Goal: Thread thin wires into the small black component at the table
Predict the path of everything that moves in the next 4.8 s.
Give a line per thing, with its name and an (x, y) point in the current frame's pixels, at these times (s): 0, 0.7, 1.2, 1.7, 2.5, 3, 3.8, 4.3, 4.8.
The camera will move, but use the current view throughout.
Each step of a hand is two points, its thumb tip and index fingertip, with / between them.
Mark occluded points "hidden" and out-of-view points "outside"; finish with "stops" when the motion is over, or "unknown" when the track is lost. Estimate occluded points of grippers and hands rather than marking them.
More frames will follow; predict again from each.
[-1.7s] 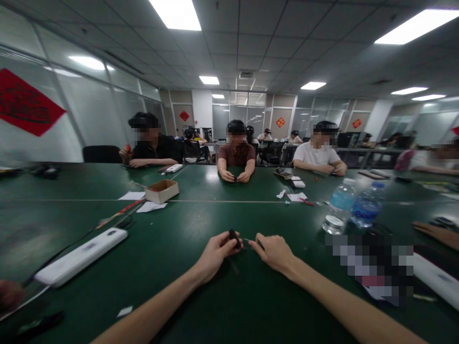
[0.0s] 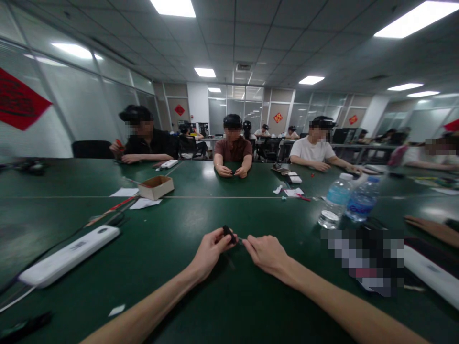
left hand: (236, 239)/(240, 236) (226, 232)/(230, 224) (224, 229)/(227, 220) (227, 232)/(230, 223) (229, 236)/(235, 233) (229, 238)/(235, 230) (228, 238)/(234, 234) stops
right hand: (246, 238)/(250, 245) (251, 238)/(248, 238) (247, 242)/(244, 238) (246, 244)/(247, 244) (248, 246)/(250, 248) (247, 245)/(249, 247) (247, 246)/(248, 247) (248, 246)/(249, 248) (250, 239)/(249, 243)

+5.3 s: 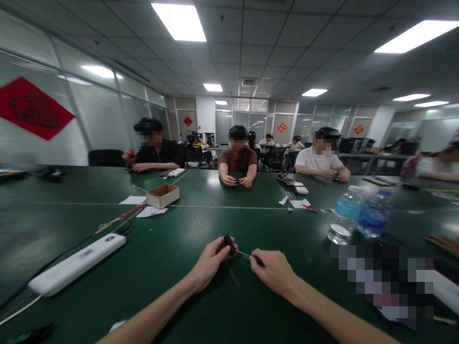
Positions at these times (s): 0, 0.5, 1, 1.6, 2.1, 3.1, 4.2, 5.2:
left hand: (232, 245)/(235, 239) (234, 248)/(237, 239) (233, 248)/(236, 239) (235, 253)/(239, 250) (234, 254)/(238, 250) (234, 252)/(237, 249) (232, 247)/(236, 241) (230, 245)/(234, 236)

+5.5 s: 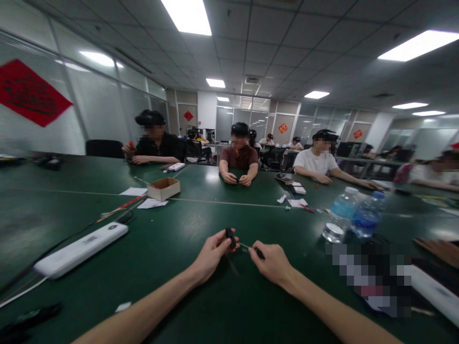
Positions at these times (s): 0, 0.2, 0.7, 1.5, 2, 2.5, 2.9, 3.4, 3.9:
small black-handled screwdriver: (253, 248) (252, 250) (252, 251) (251, 253) (250, 252) (256, 240) (256, 242) (253, 248) (253, 248)
left hand: (232, 239)/(235, 231) (232, 239)/(235, 231) (234, 241)/(237, 230) (236, 244)/(240, 241) (233, 239)/(235, 235) (236, 243)/(239, 240) (234, 241)/(235, 233) (233, 238)/(235, 231) (231, 239)/(232, 232)
right hand: (252, 250)/(253, 254) (252, 251)/(253, 256) (251, 252)/(253, 256) (251, 255)/(254, 259) (248, 250)/(247, 258) (255, 236)/(254, 249) (254, 241)/(253, 253) (251, 246)/(249, 254) (250, 247)/(249, 255)

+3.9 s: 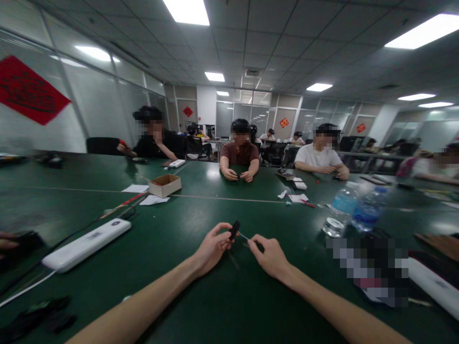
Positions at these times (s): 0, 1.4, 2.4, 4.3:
small black-handled screwdriver: (253, 242) (250, 247) (250, 249) (269, 226)
small black component: (235, 229) (232, 234) (230, 237) (223, 240)
left hand: (232, 233)/(233, 227) (233, 236)/(236, 225) (235, 241)/(238, 240) (226, 243)/(224, 237)
right hand: (251, 241)/(250, 249) (249, 248)/(250, 253) (248, 250)/(250, 254) (269, 225)/(265, 235)

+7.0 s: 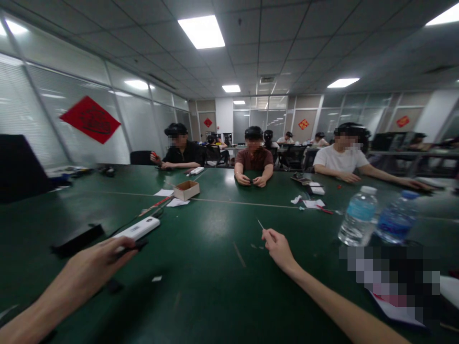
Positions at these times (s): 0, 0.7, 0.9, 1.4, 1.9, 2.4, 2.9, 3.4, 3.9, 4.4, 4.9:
small black-handled screwdriver: (265, 231) (270, 234) (269, 236) (267, 236) (266, 238) (266, 242) (267, 240) (267, 236) (264, 235) stops
elongated black component: (131, 248) (250, 230) (247, 228) (245, 227) (246, 229) (248, 235) (245, 230) (247, 228) (246, 224) (247, 227) (246, 228)
left hand: (141, 253)/(142, 244) (255, 233)/(257, 228) (253, 232)/(254, 226) (249, 231)/(252, 224) (251, 234)/(253, 227) (252, 238)/(256, 232) (251, 235)/(254, 231) (253, 233)/(253, 225) (250, 227)/(253, 224) (247, 222)/(254, 224) (247, 222)/(252, 227)
right hand: (265, 231)/(263, 241) (268, 235)/(266, 239) (268, 236)/(269, 240) (265, 236)/(266, 240) (265, 239)/(267, 242) (266, 241)/(268, 245) (266, 241)/(265, 244) (266, 236)/(264, 239) (265, 237)/(262, 235) (264, 238)/(260, 232) (264, 238)/(259, 228)

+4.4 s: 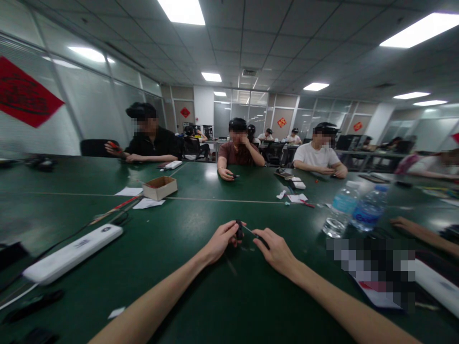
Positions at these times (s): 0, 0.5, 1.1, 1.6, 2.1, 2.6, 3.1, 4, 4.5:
small black-handled screwdriver: (257, 236) (256, 235) (254, 237) (255, 246) (254, 247) (254, 240) (255, 244) (255, 249) (257, 248)
elongated black component: (239, 230) (238, 231) (238, 230) (236, 240) (234, 242) (237, 235) (237, 238) (235, 244) (240, 244)
left hand: (239, 224)/(246, 225) (239, 225)/(244, 229) (240, 227)/(243, 235) (240, 231)/(240, 245) (241, 233)/(238, 248) (239, 226)/(242, 238) (239, 228)/(241, 242) (243, 233)/(239, 250) (246, 238)/(240, 248)
right hand: (258, 241)/(253, 234) (257, 241)/(252, 230) (258, 246)/(252, 233) (260, 254)/(252, 242) (260, 254)/(251, 243) (258, 247)/(251, 235) (259, 253)/(251, 239) (261, 254)/(252, 245) (260, 253)/(254, 250)

